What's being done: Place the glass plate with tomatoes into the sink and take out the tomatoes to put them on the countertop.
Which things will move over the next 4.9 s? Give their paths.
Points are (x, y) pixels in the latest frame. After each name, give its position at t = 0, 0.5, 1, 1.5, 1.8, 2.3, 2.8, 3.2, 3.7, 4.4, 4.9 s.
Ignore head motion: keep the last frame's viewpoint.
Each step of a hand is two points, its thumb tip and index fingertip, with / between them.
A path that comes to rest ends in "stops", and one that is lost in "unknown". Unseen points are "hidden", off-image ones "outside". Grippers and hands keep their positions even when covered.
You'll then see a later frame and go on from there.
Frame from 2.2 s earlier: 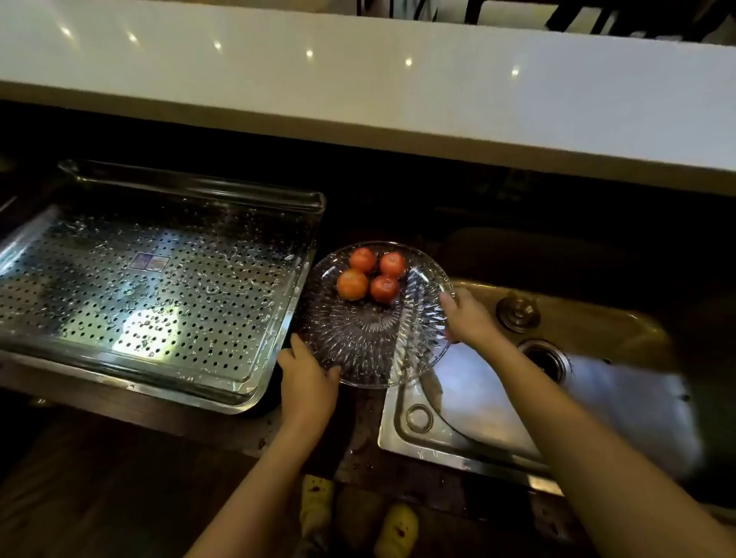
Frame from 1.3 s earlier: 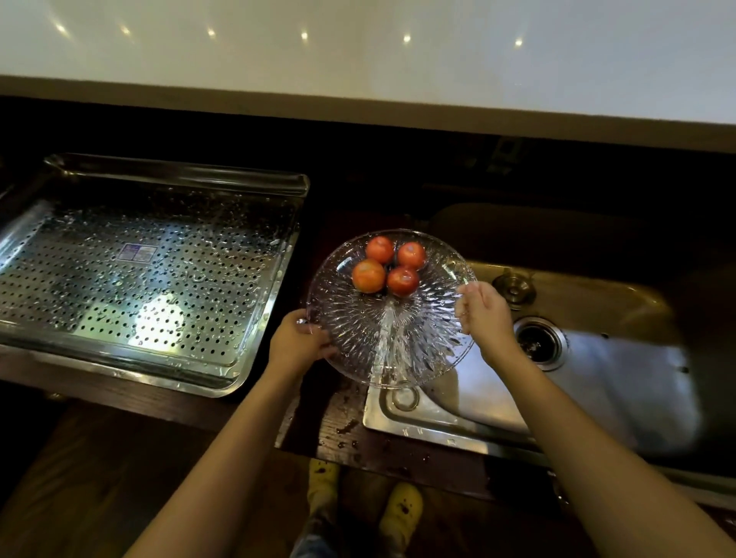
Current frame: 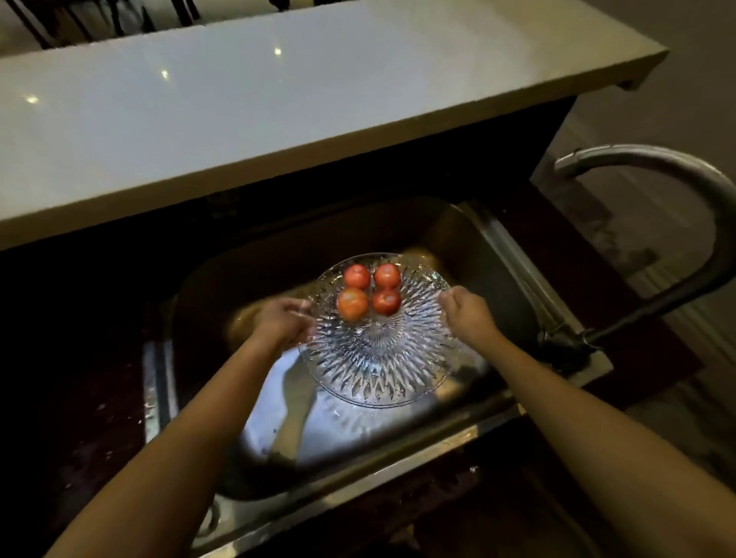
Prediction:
patterned glass plate: (378, 330) (394, 351) stops
large orange tomato: (352, 304) (352, 304) (352, 304) (352, 304) (352, 304) (371, 315) (325, 308) (143, 328) (42, 422) (79, 417) (89, 415)
red tomato: (386, 301) (386, 301) (386, 301) (386, 301) (386, 301) (391, 316) (354, 301) (192, 304) (77, 372) (106, 370) (118, 367)
left hand: (307, 329)/(307, 313) (338, 340)/(336, 337) (336, 342)/(337, 338) (343, 346)/(336, 328) (355, 356)/(350, 329) (381, 345)/(369, 322) (346, 333)/(331, 306) (207, 338)/(171, 313) (120, 411)/(70, 402) (132, 415)/(83, 402) (104, 383)/(78, 360)
right hand: (442, 291)/(443, 305) (444, 316)/(448, 323) (440, 321)/(452, 327) (430, 326)/(432, 311) (398, 351)/(408, 327) (394, 339)/(402, 320) (365, 322)/(360, 297) (227, 319)/(217, 287) (114, 377)/(94, 348) (125, 381)/(109, 346) (166, 352)/(145, 312)

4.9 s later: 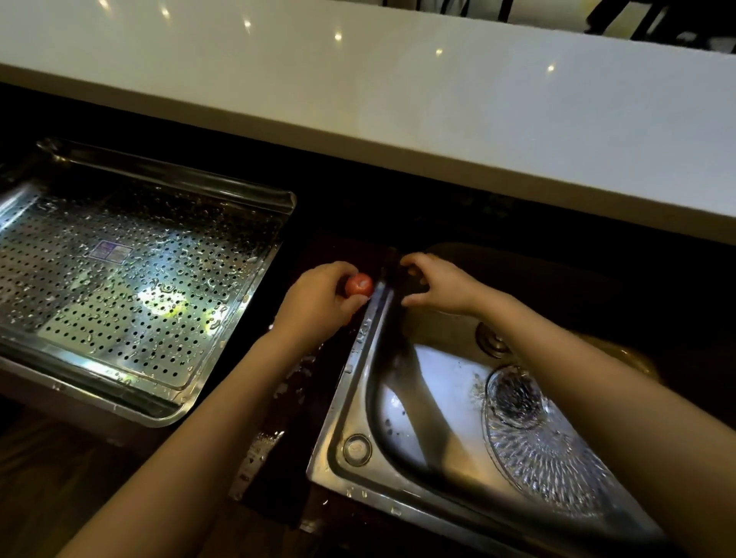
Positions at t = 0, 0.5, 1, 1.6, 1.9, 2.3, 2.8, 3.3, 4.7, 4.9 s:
red tomato: (554, 383) (554, 383) (554, 383) (555, 383) (555, 384) (555, 375) (516, 334) (370, 320) (300, 354) (299, 353)
red tomato: (581, 400) (581, 400) (581, 400) (583, 401) (580, 399) (584, 392) (552, 345) (404, 318) (333, 350) (333, 350)
left hand: (365, 298)/(355, 268) (494, 338)/(496, 307) (548, 396)/(546, 371) (558, 399)/(552, 375) (558, 399)/(559, 369) (557, 392)/(556, 361) (520, 358)/(523, 318) (373, 346)/(363, 304) (313, 372)/(293, 333) (312, 372)/(292, 331)
right hand: (401, 301)/(401, 258) (547, 367)/(533, 318) (606, 431)/(597, 397) (583, 414)/(600, 392) (575, 411)/(586, 387) (581, 406)/(588, 378) (552, 365)/(550, 324) (407, 336)/(397, 294) (329, 369)/(330, 325) (330, 369)/(331, 327)

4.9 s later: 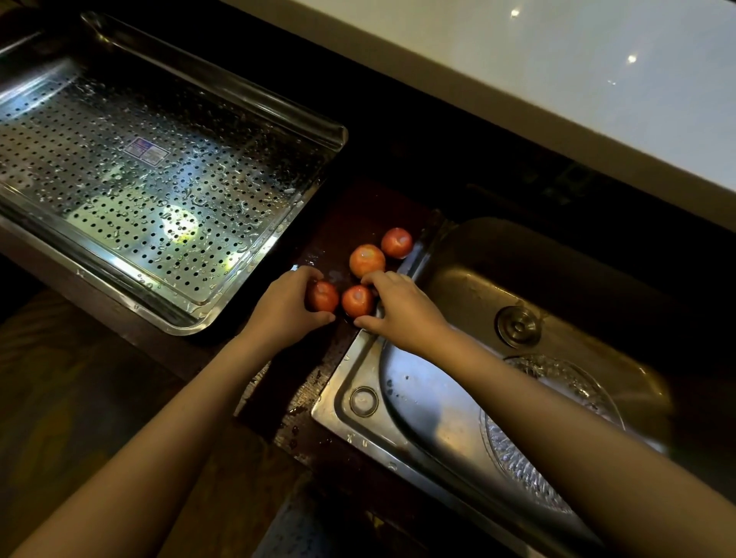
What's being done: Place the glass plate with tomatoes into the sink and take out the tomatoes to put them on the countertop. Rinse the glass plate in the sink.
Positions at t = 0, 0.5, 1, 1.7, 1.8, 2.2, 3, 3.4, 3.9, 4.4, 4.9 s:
patterned glass plate: (550, 433) (550, 433) (550, 433) (551, 431) (546, 429) (540, 427) (617, 414) (690, 407) (707, 430) (721, 439) (733, 447)
left hand: (333, 317)/(320, 273) (354, 298)/(352, 256) (541, 326)/(537, 296) (525, 393)/(527, 353) (517, 389)/(512, 354) (516, 386)/(501, 368) (580, 343)/(579, 329) (641, 310)/(644, 298) (668, 334)/(671, 323) (679, 346)/(684, 331) (685, 351)/(692, 335)
right hand: (352, 319)/(360, 277) (393, 313)/(399, 264) (555, 369)/(555, 327) (619, 482)/(640, 477) (619, 484)/(642, 483) (601, 476)/(627, 480) (721, 493)/(733, 494) outside outside outside outside

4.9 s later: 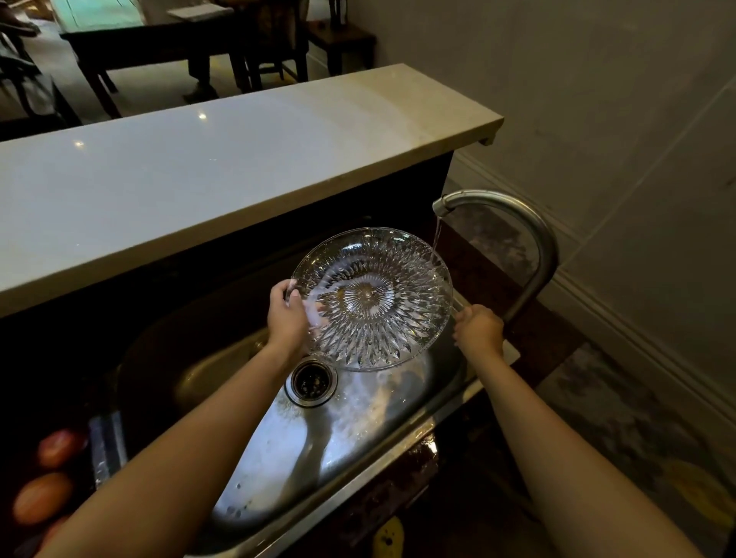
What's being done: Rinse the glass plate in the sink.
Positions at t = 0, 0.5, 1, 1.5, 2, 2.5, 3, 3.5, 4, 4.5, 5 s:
patterned glass plate: (370, 299) (395, 293) (388, 285) (403, 280) (403, 255) (378, 273) (368, 304) (385, 284) (384, 292) (375, 274) (381, 288)
metal faucet handle: (466, 315) hidden hidden hidden hidden (469, 300) stops
left hand: (295, 291)/(294, 278) (320, 277)/(318, 269) (434, 296)/(430, 260) (384, 258)/(387, 232) (417, 311)/(417, 277) (319, 271)/(298, 259) (306, 301)/(327, 299) (311, 298)/(339, 296) (312, 312)/(341, 305) (303, 291)/(331, 286) (330, 303)/(338, 303)
right hand: (461, 323)/(454, 319) (471, 281)/(454, 290) (469, 263)/(446, 273) (489, 264)/(464, 271) (486, 253)/(459, 254) (453, 279)/(428, 286) (379, 280)/(393, 259) (341, 339)/(326, 313) (388, 268)/(394, 240) (372, 339)/(355, 310) (436, 253)/(426, 249)

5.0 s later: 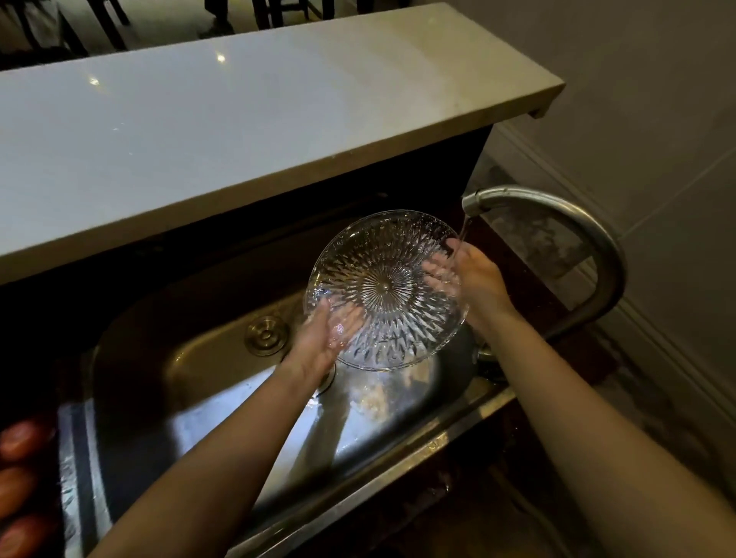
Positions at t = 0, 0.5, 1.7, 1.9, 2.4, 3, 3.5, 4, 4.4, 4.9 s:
patterned glass plate: (388, 289) (397, 288) (381, 299) (391, 281) (376, 292) (403, 270) (395, 274) (376, 290) (417, 266) (367, 303)
left hand: (328, 298)/(339, 296) (392, 346)/(414, 315) (334, 270)/(356, 264) (315, 263)/(357, 258) (298, 296)/(333, 286) (401, 270)/(371, 241) (421, 202)/(417, 180) (462, 243)/(457, 213) (381, 284)/(354, 259) (318, 261)/(336, 280)
right hand: (457, 252)/(446, 245) (465, 266)/(461, 257) (412, 240)/(432, 217) (341, 267)/(352, 225) (421, 253)/(432, 231) (475, 225)/(463, 248) (496, 235)/(462, 257) (479, 252)/(445, 263) (509, 224)/(473, 250) (382, 336)/(405, 335)

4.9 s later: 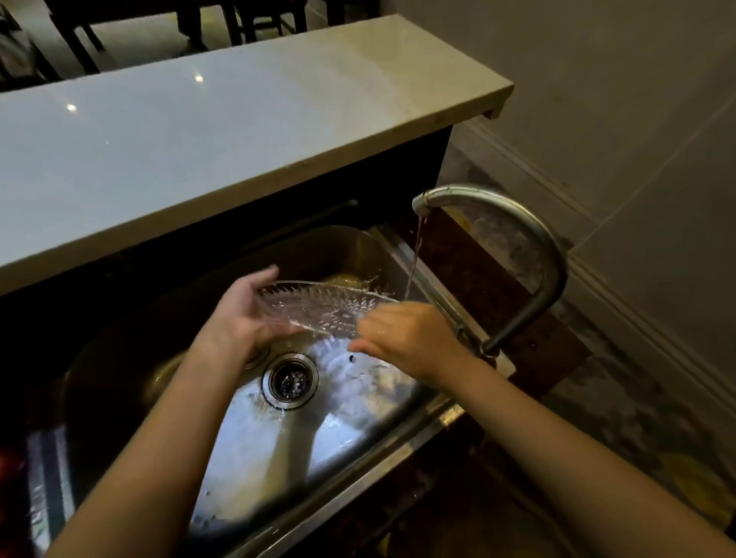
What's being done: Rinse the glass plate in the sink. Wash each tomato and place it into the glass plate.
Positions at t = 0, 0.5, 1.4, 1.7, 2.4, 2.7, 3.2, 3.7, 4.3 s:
patterned glass plate: (333, 309) (330, 309) (318, 341) (300, 367) (284, 404) (284, 404) (279, 411) stops
metal faucet handle: (468, 338) (462, 322) (460, 324) (459, 324) (453, 333) (442, 327) (469, 356) stops
left hand: (284, 271)/(305, 289) (287, 321)/(283, 279) (280, 363)/(265, 317) (265, 387)/(261, 366) (250, 431)/(250, 428) (240, 447)/(243, 451) (142, 461)/(152, 460) outside outside
right hand: (345, 340)/(370, 338) (450, 334)/(439, 305) (459, 339)/(444, 324) (460, 337)/(444, 325) (453, 346)/(443, 332) (441, 336)/(432, 324) (226, 416)/(229, 410) outside/(7, 527) outside/(29, 501)

